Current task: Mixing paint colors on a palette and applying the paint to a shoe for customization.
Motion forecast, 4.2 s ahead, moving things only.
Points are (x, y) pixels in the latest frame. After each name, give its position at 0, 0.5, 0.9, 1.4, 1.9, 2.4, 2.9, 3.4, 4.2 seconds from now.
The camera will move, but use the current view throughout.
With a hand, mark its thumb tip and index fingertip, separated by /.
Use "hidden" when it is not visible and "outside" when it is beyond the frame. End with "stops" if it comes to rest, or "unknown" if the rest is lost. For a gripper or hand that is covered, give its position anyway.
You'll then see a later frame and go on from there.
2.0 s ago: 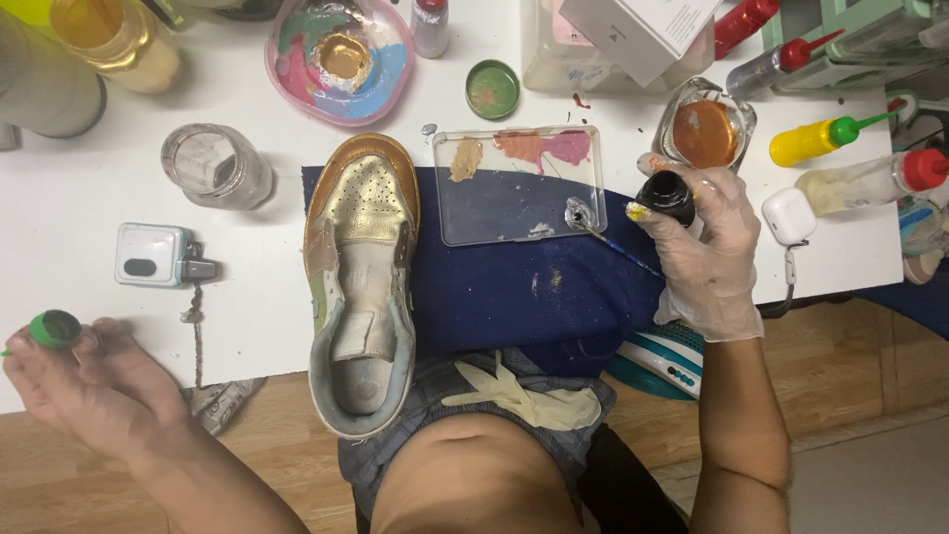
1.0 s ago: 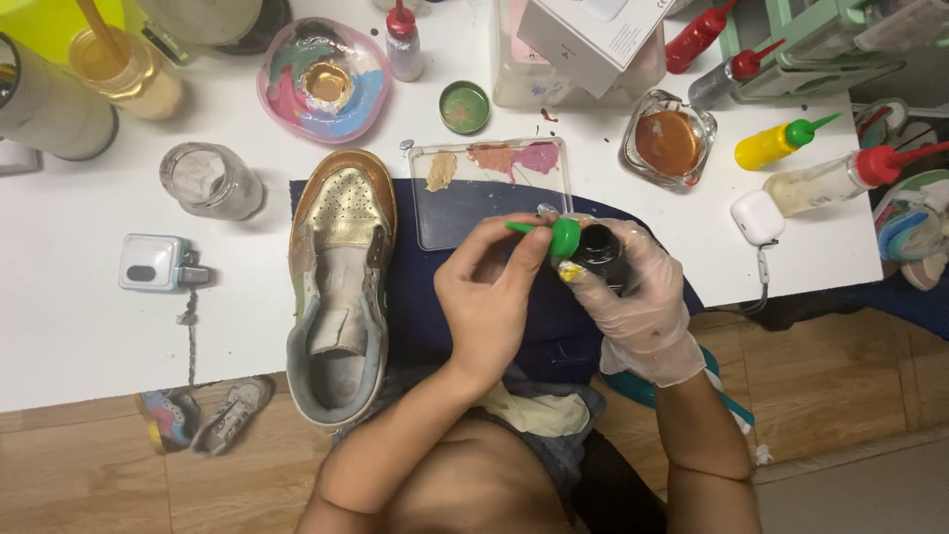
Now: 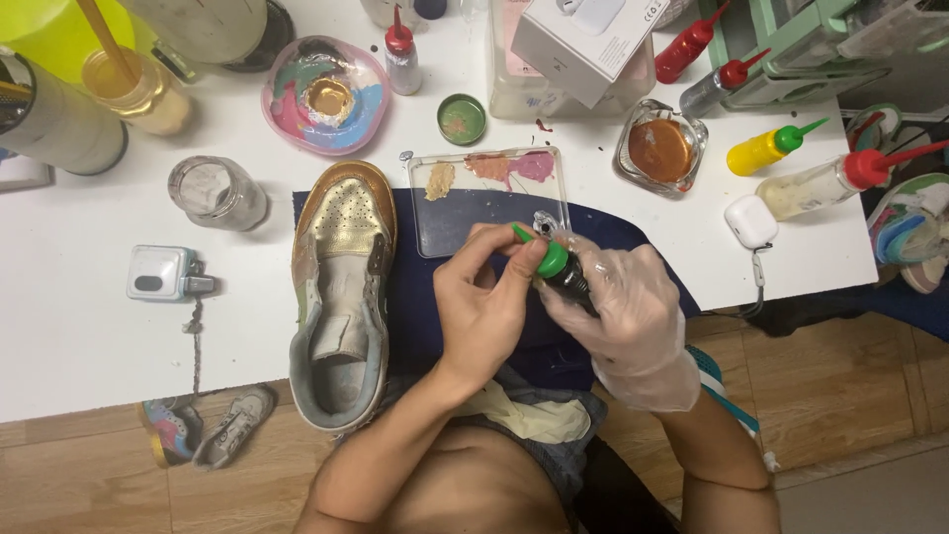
black paint bottle: (574, 282) (592, 312) (690, 255) (691, 219) stops
green nozzle cap: (549, 258) (569, 291) (710, 240) (723, 209) stops
thin blue paintbrush: (597, 262) (597, 262) (597, 262) (597, 262) (597, 262) (606, 260) (633, 261) (638, 229) (633, 210)
left hand: (542, 242)/(539, 237) (568, 274)/(566, 275) (423, 420)/(426, 353) (109, 391)/(89, 380) (177, 344)/(154, 329) (186, 340)/(159, 325) (186, 340)/(160, 323) (186, 337)/(161, 320) (179, 330)/(159, 330)
right hand: (535, 262)/(579, 247) (569, 342)/(567, 316) (670, 267)/(675, 233) (676, 222)/(711, 203) (605, 298)/(619, 250) (614, 273)/(613, 258) (639, 270)/(635, 260) (634, 240)/(650, 205) (656, 195)/(624, 209)

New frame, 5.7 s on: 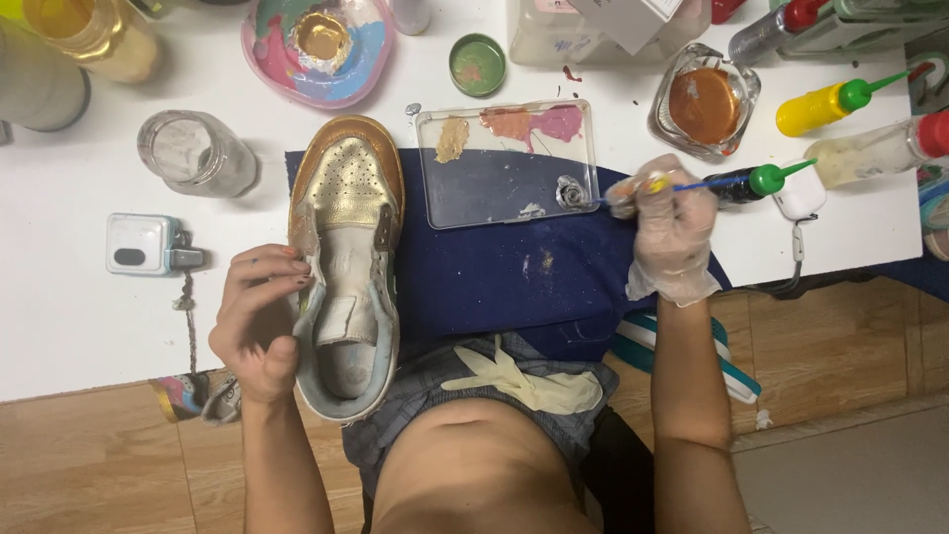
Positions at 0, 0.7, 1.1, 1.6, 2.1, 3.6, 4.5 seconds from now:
right hand: (647, 178)/(619, 199) (639, 177)/(620, 195) (661, 177)/(630, 197) (663, 173)/(632, 194) (671, 177)/(636, 196) (639, 187)/(609, 200) (653, 177)/(627, 202)

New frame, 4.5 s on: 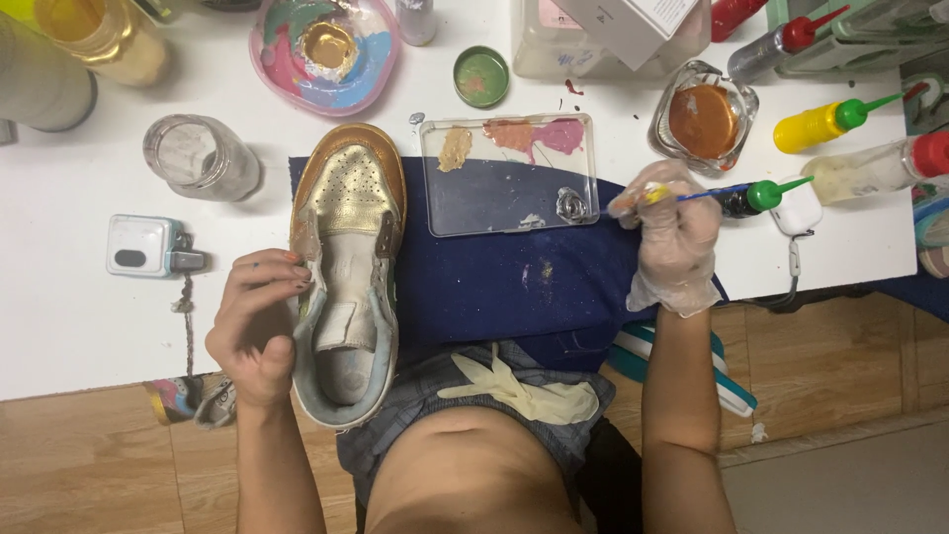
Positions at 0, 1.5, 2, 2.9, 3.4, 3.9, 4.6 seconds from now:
right hand: (652, 189)/(626, 212) (650, 187)/(625, 201) (659, 189)/(626, 210) (647, 185)/(613, 204) (665, 179)/(624, 194) (672, 184)/(632, 202) (648, 190)/(620, 207)

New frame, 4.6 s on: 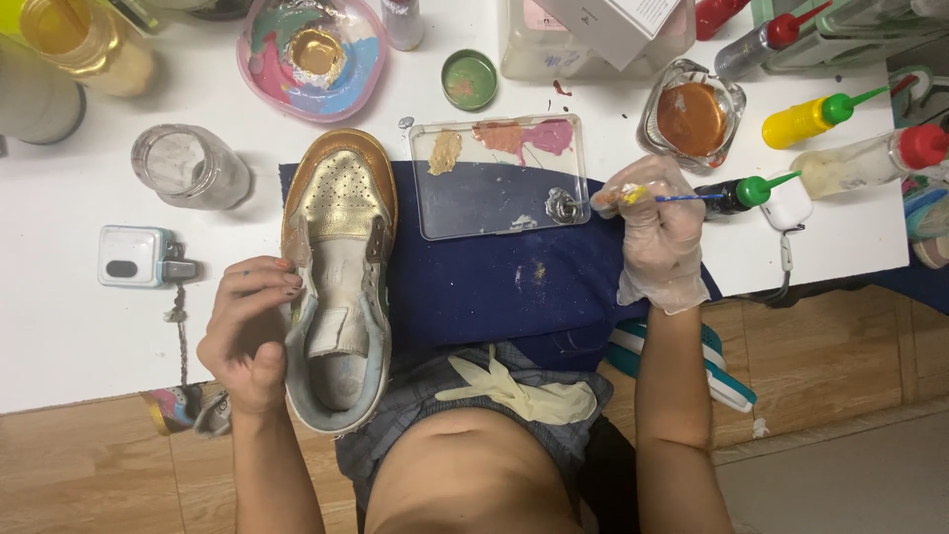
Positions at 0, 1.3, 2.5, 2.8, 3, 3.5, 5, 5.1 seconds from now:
right hand: (635, 188)/(608, 206) (635, 192)/(607, 210) (624, 169)/(599, 199) (632, 172)/(600, 200) (631, 170)/(599, 195) (638, 176)/(618, 195) (613, 169)/(599, 200) (632, 163)/(607, 196)

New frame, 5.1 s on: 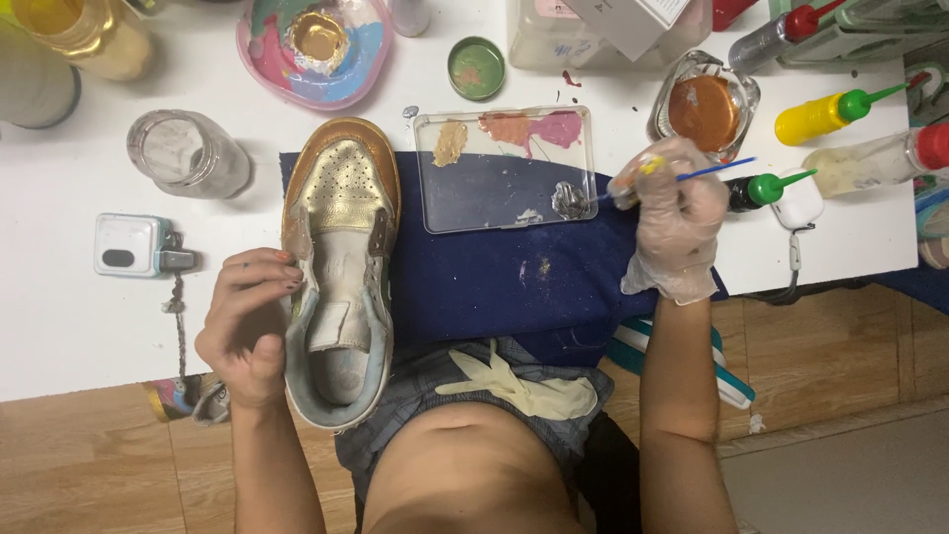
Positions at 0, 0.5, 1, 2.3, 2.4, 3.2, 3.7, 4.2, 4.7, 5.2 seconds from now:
right hand: (646, 158)/(617, 192) (622, 162)/(602, 200) (628, 155)/(610, 195) (615, 161)/(605, 190) (638, 159)/(617, 194) (635, 166)/(608, 193) (634, 170)/(609, 198) (647, 163)/(618, 195) (644, 171)/(614, 199) (628, 169)/(610, 199)

